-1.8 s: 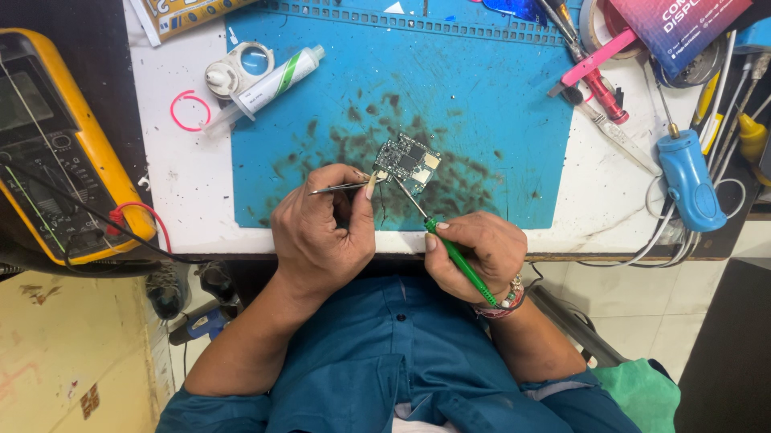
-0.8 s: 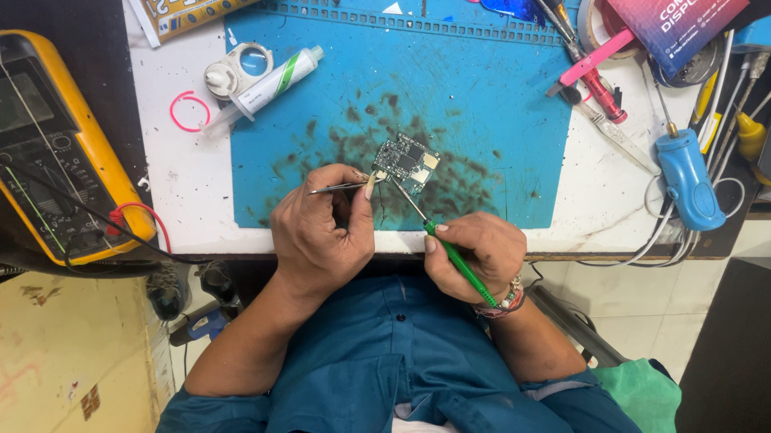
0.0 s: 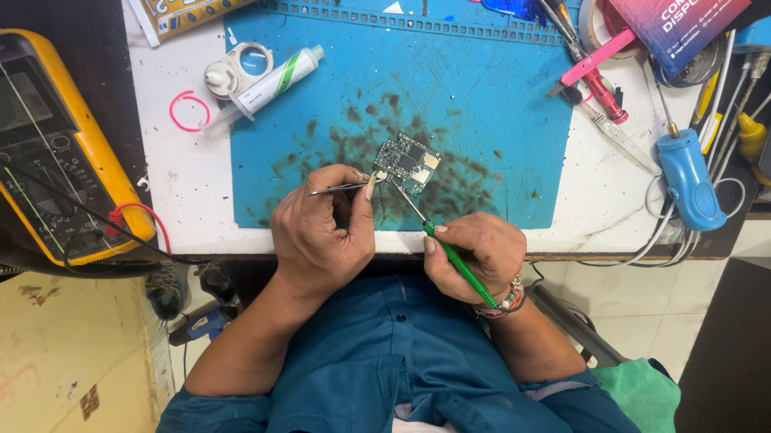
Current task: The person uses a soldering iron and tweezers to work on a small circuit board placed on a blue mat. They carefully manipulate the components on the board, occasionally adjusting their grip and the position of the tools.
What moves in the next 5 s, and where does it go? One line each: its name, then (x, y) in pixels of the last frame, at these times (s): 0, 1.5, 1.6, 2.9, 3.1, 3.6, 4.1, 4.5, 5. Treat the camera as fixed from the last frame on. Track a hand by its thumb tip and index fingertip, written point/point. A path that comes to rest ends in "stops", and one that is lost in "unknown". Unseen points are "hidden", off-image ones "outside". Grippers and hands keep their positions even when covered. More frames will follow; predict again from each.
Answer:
green-handled soldering iron: (442, 242) (444, 242) (444, 242) (470, 169) (478, 149) (473, 160) (467, 163) (466, 212) (455, 214)
metal tweezers: (343, 186) (344, 186) (344, 186) (338, 169) (333, 164) (330, 155) (331, 148) (331, 145) (328, 140)
small dark circuit board: (407, 162) (407, 162) (407, 162) (412, 145) (423, 123) (413, 142) (411, 140) (400, 131) (400, 131)
left hand: (367, 187)/(355, 175) (367, 187)/(355, 175) (367, 187)/(355, 175) (365, 175)/(352, 162) (363, 172)/(345, 156) (363, 156)/(345, 147) (359, 152)/(342, 141) (357, 151)/(342, 139) (354, 146)/(340, 133)
right hand: (432, 232)/(443, 230) (434, 233)/(445, 231) (433, 235)/(444, 233) (418, 192)/(455, 132) (424, 168)/(464, 113) (408, 190)/(462, 128) (449, 169)/(454, 124) (456, 207)/(456, 188) (438, 207)/(449, 199)

